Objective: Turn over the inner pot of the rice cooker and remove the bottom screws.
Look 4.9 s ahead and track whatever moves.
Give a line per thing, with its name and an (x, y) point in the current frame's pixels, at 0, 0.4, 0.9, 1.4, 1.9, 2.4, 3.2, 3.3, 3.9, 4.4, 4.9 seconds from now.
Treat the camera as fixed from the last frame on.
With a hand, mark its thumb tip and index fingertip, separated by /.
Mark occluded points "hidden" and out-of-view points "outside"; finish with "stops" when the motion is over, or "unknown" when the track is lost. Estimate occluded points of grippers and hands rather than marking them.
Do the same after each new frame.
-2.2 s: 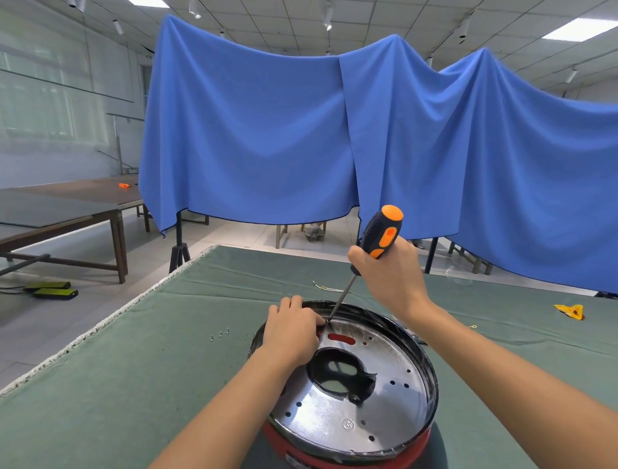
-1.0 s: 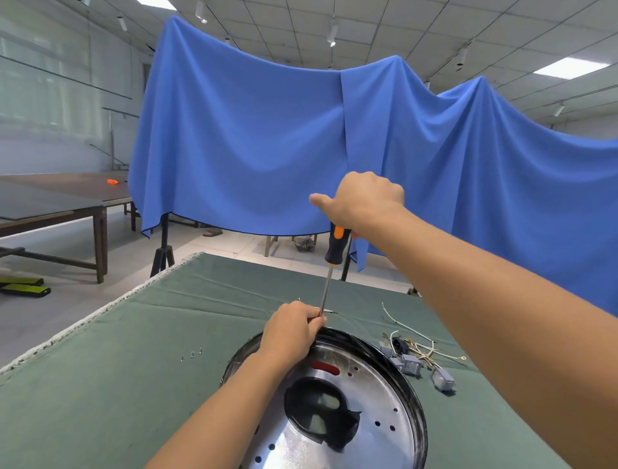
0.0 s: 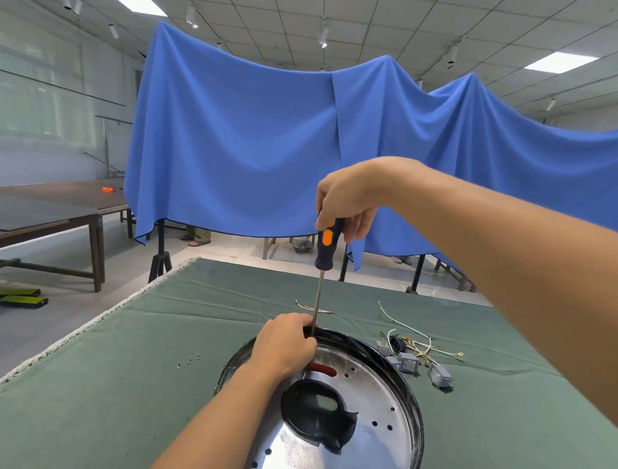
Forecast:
left hand: (310, 337)/(318, 333) (301, 332)/(317, 324) (293, 333)/(309, 316) (293, 329)/(308, 317) (292, 333)/(308, 320) (292, 333)/(307, 316) (291, 334)/(308, 319) (291, 334)/(307, 316) (292, 339)/(302, 339) stops
right hand: (317, 221)/(327, 224) (323, 204)/(333, 213) (327, 209)/(334, 219) (320, 210)/(326, 220) (319, 225)/(322, 228) (316, 227)/(323, 225) (300, 223)/(315, 225) (309, 211)/(326, 219) (307, 221)/(315, 217) (337, 211)/(339, 222) (323, 222)/(329, 220)

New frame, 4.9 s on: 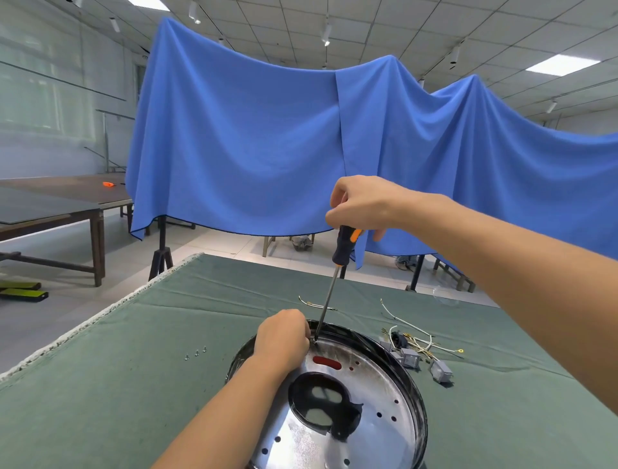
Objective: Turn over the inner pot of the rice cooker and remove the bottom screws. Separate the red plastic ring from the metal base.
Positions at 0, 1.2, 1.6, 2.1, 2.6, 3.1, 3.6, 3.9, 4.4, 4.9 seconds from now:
black and orange screwdriver: (341, 259) (342, 256) (354, 249) (339, 295) (328, 317) (328, 335) (338, 339) (386, 331) (448, 356) (397, 340)
round metal cooker base: (327, 402) (327, 402) (327, 402) (327, 402) (327, 409) (332, 412) (352, 413) (407, 405) outside (498, 454)
left hand: (296, 333)/(310, 331) (315, 329)/(315, 331) (318, 327)/(316, 332) (313, 320)/(308, 326) (315, 321)/(317, 319) (252, 342)/(249, 346) (284, 319)/(270, 343) (316, 315)/(310, 353) (382, 375)/(372, 398) (415, 384)/(406, 380)
right hand: (331, 219)/(336, 217) (339, 202)/(344, 202) (356, 191)/(364, 192) (344, 273)/(359, 273) (338, 314)/(350, 312) (326, 361)/(346, 356) (358, 366)/(362, 356) (403, 366)/(408, 350) (440, 366)/(463, 384) (401, 343)/(412, 343)

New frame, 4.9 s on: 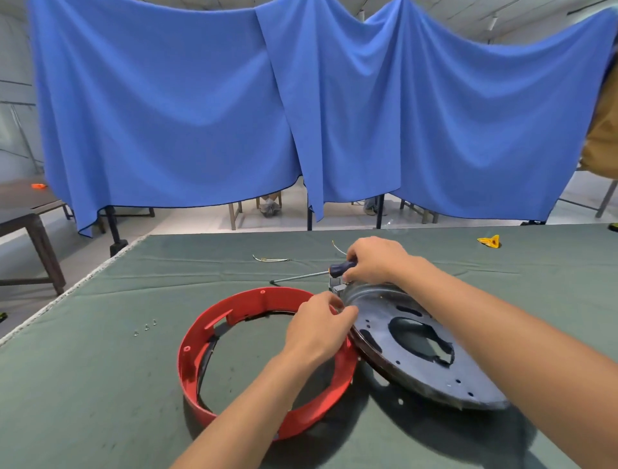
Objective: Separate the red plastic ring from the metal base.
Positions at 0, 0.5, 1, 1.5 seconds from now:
black and orange screwdriver: (336, 271) (325, 280) (330, 291) (330, 291)
round metal cooker base: (425, 343) (433, 353) (472, 363) (483, 366)
red plastic ring: (267, 358) (267, 358) (269, 356) (244, 351)
left hand: (353, 304)/(347, 304) (350, 300)/(346, 328) (342, 391)/(329, 378) (307, 374)/(301, 370)
right hand: (343, 273)/(354, 271) (344, 272)/(351, 257) (386, 362)/(397, 365) (379, 361)/(401, 372)

